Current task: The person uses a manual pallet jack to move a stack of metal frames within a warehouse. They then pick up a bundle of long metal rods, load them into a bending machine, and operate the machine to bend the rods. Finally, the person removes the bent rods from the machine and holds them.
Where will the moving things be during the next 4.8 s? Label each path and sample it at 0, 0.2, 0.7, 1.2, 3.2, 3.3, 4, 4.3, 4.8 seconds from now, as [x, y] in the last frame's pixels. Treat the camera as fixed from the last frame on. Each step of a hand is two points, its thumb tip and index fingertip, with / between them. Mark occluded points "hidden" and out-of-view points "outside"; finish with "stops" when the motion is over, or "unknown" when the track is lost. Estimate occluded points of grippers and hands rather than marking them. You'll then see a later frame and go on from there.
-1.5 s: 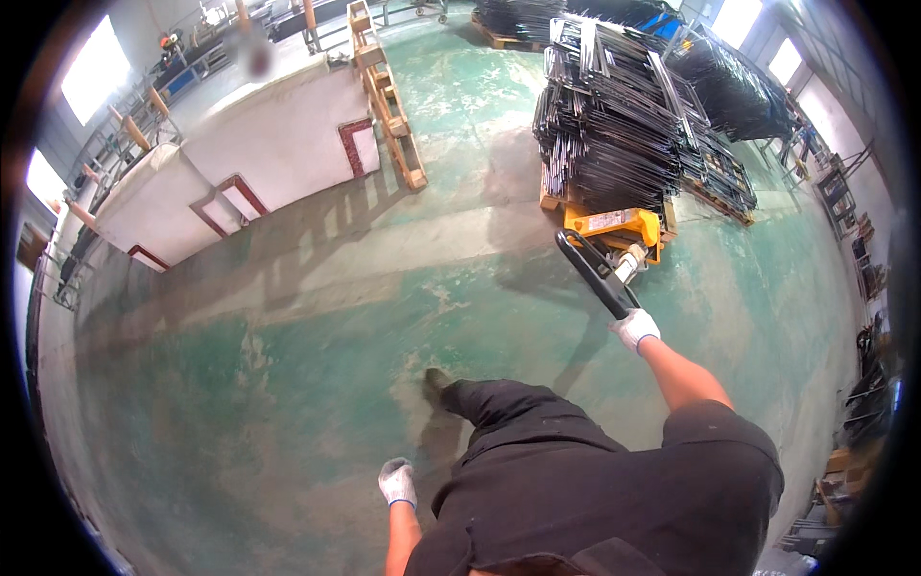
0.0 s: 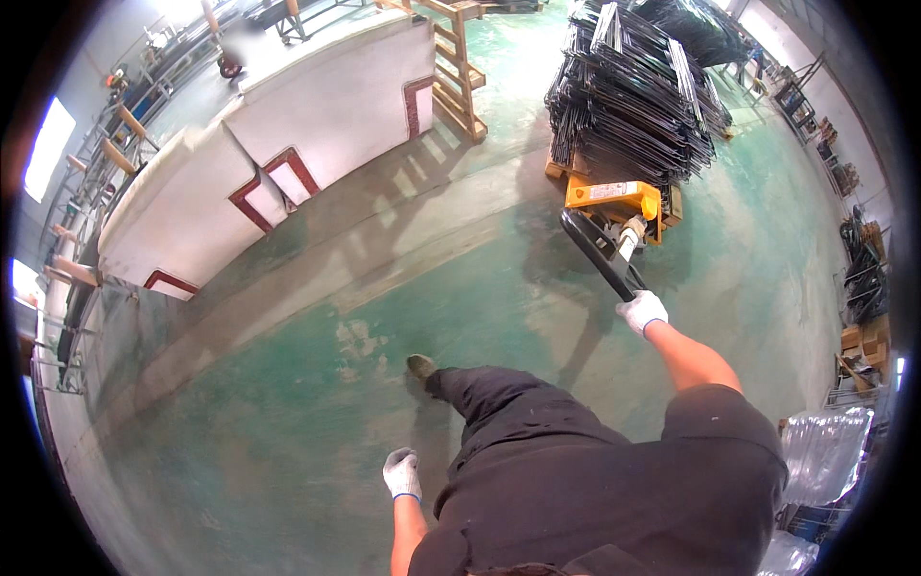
yellow manual pallet jack: [622, 210] [560, 218] [414, 210] [263, 238] [162, 223] [164, 225] [138, 201] stops
stack of black metal frames on a wooden pallet: [633, 101] [571, 98] [436, 73] [275, 104] [172, 125] [175, 128] [151, 111] stops
left hand: [414, 458]/[410, 449] [349, 441]/[348, 434] [217, 417]/[217, 411] [155, 370]/[157, 366] [133, 192]/[134, 181] [137, 196]/[140, 186] [128, 206]/[129, 205] [130, 204]/[132, 203] [128, 222]/[129, 221]
right hand: [621, 308]/[631, 302] [545, 314]/[561, 309] [368, 312]/[393, 312] [230, 317]/[253, 320] [119, 268]/[133, 273] [122, 272]/[136, 277] [108, 291]/[140, 266] [111, 287]/[140, 263] [117, 300]/[137, 284]

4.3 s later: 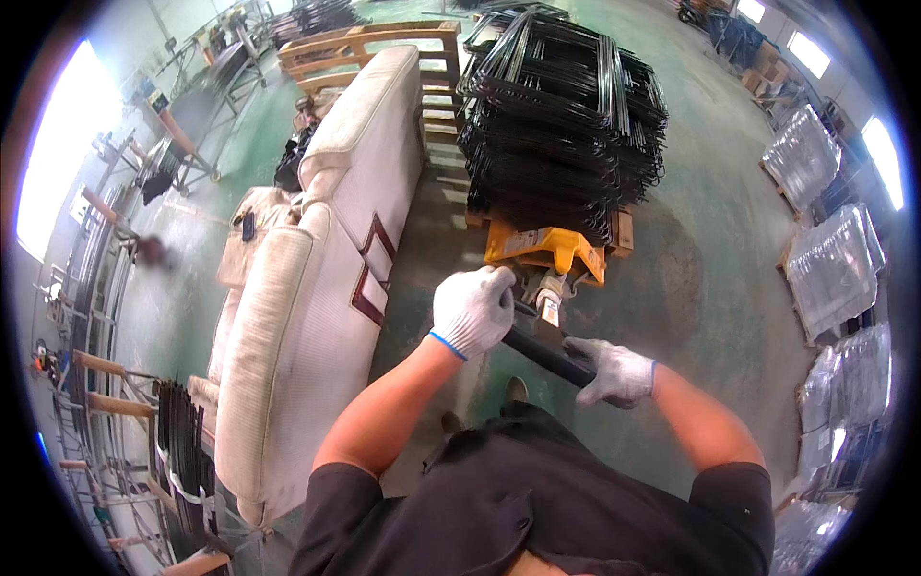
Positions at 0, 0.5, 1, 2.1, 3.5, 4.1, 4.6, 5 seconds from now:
yellow manual pallet jack: [554, 259] [538, 260] [558, 268] [594, 370] outside [761, 556] [804, 506] [828, 461]
left hand: [506, 289]/[507, 285] [515, 317]/[516, 315] [527, 333]/[527, 331] [514, 493]/[507, 482] outside [769, 549]/[768, 549] [811, 492]/[810, 492] [836, 442]/[835, 443]
right hand: [583, 403]/[573, 344] [592, 408]/[584, 369] [599, 420]/[594, 381] [578, 500]/[579, 493] outside [740, 570]/[746, 565] [721, 570]/[720, 571] [800, 472]/[799, 471]

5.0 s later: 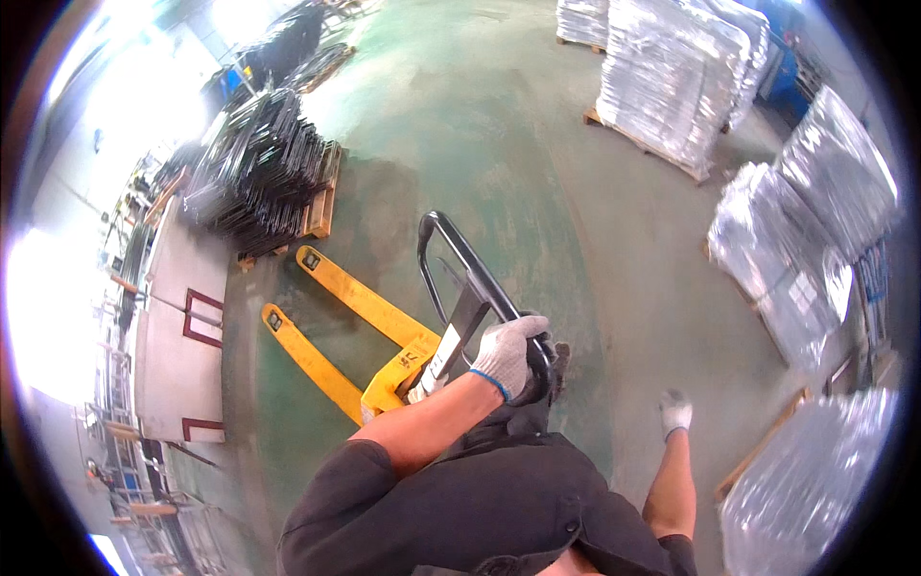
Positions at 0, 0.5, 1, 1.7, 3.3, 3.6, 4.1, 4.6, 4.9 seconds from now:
yellow manual pallet jack: [397, 377] [514, 141] [537, 55] [514, 8] outside outside outside outside outside
left hand: [547, 312]/[545, 315] [578, 97]/[579, 99] [563, 36]/[565, 38] [531, 2]/[533, 3] outside outside outside outside outside
right hand: [665, 396]/[671, 393] [691, 319]/[694, 323] [673, 137]/[675, 140] [626, 76]/[630, 80] outside outside outside outside outside

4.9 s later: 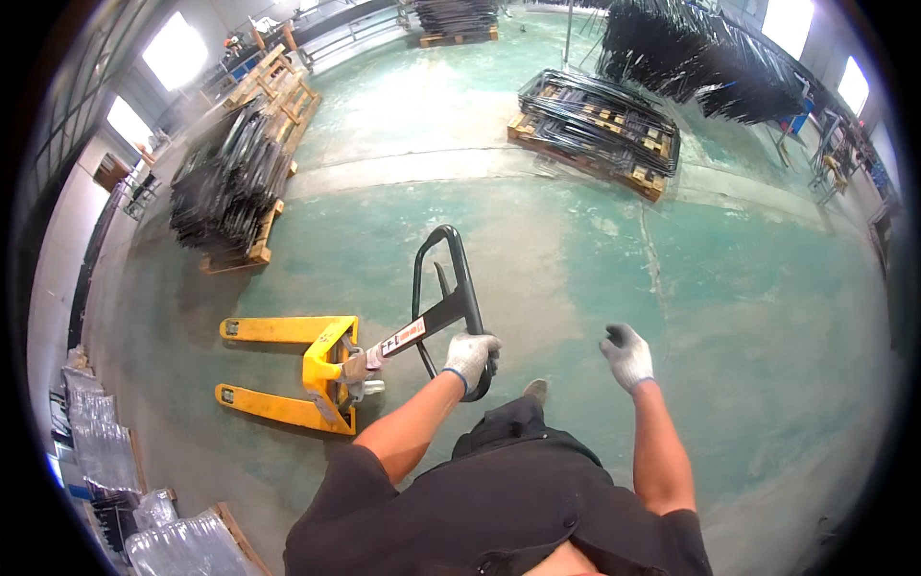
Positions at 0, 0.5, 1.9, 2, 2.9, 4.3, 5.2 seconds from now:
yellow manual pallet jack: [328, 367] [527, 376] [766, 495] [765, 483] [745, 532] outside outside
left hand: [495, 342]/[491, 343] [637, 388]/[626, 387] outside outside outside unknown
right hand: [603, 343]/[609, 331] [653, 292]/[641, 261] [778, 460]/[784, 456] [774, 456]/[779, 451] [740, 478]/[753, 476] outside outside

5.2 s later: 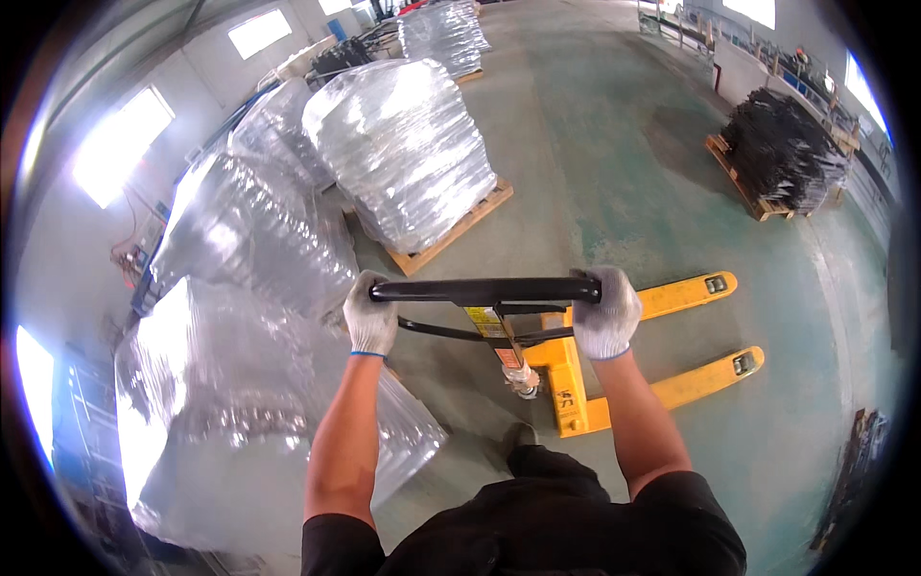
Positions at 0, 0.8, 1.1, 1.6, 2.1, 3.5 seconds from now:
yellow manual pallet jack: [566, 377] [550, 156] [622, 131] [686, 166] [733, 170] [838, 220]
left hand: [389, 288]/[389, 284] [529, 105]/[531, 101] [581, 82]/[583, 82] [656, 111]/[657, 109] [740, 147]/[741, 143] [833, 195]/[834, 192]
right hand: [583, 281]/[590, 277] [623, 154]/[627, 141] [635, 135]/[640, 130] [672, 161]/[677, 154] [714, 189]/[719, 185] [867, 263]/[867, 266]

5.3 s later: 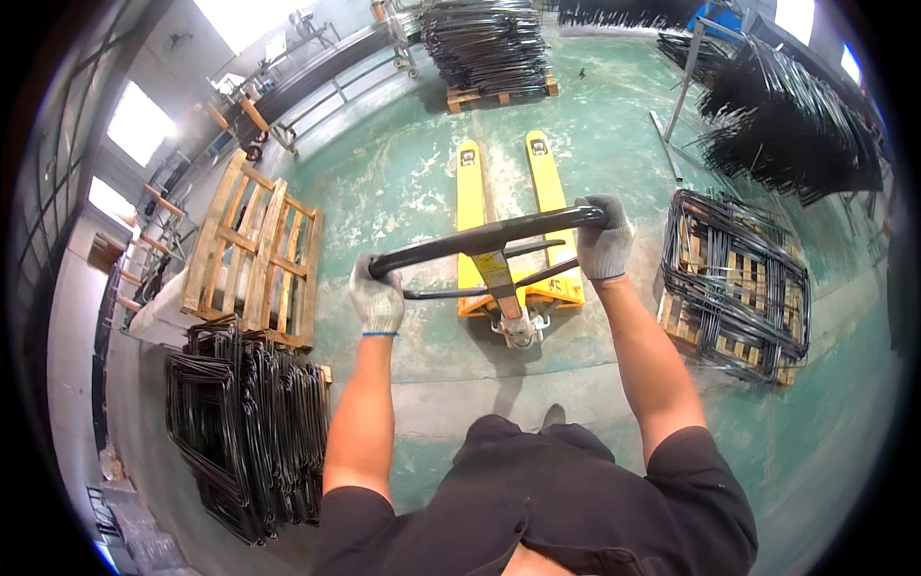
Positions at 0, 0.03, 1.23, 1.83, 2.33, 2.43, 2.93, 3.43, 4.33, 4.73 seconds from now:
yellow manual pallet jack: [518, 291] [516, 285] [493, 95] [479, 65] [479, 52] [480, 48] [479, 38] [485, 52] [485, 56] [484, 40]
left hand: [384, 271]/[382, 263] [384, 265]/[381, 256] [410, 96]/[407, 93] [410, 64]/[410, 60] [429, 40]/[426, 37] [430, 40]/[427, 37] [435, 78]/[437, 72] [460, 127]/[462, 127] [462, 138]/[462, 140] [464, 83]/[462, 82]
right hand: [584, 209]/[588, 202] [583, 204]/[586, 198] [528, 54]/[531, 50] [513, 31]/[515, 27] [518, 20]/[520, 15] [519, 19]/[520, 14] [518, 67]/[517, 61] [505, 98]/[518, 108] [524, 131]/[528, 133] [518, 68]/[522, 69]

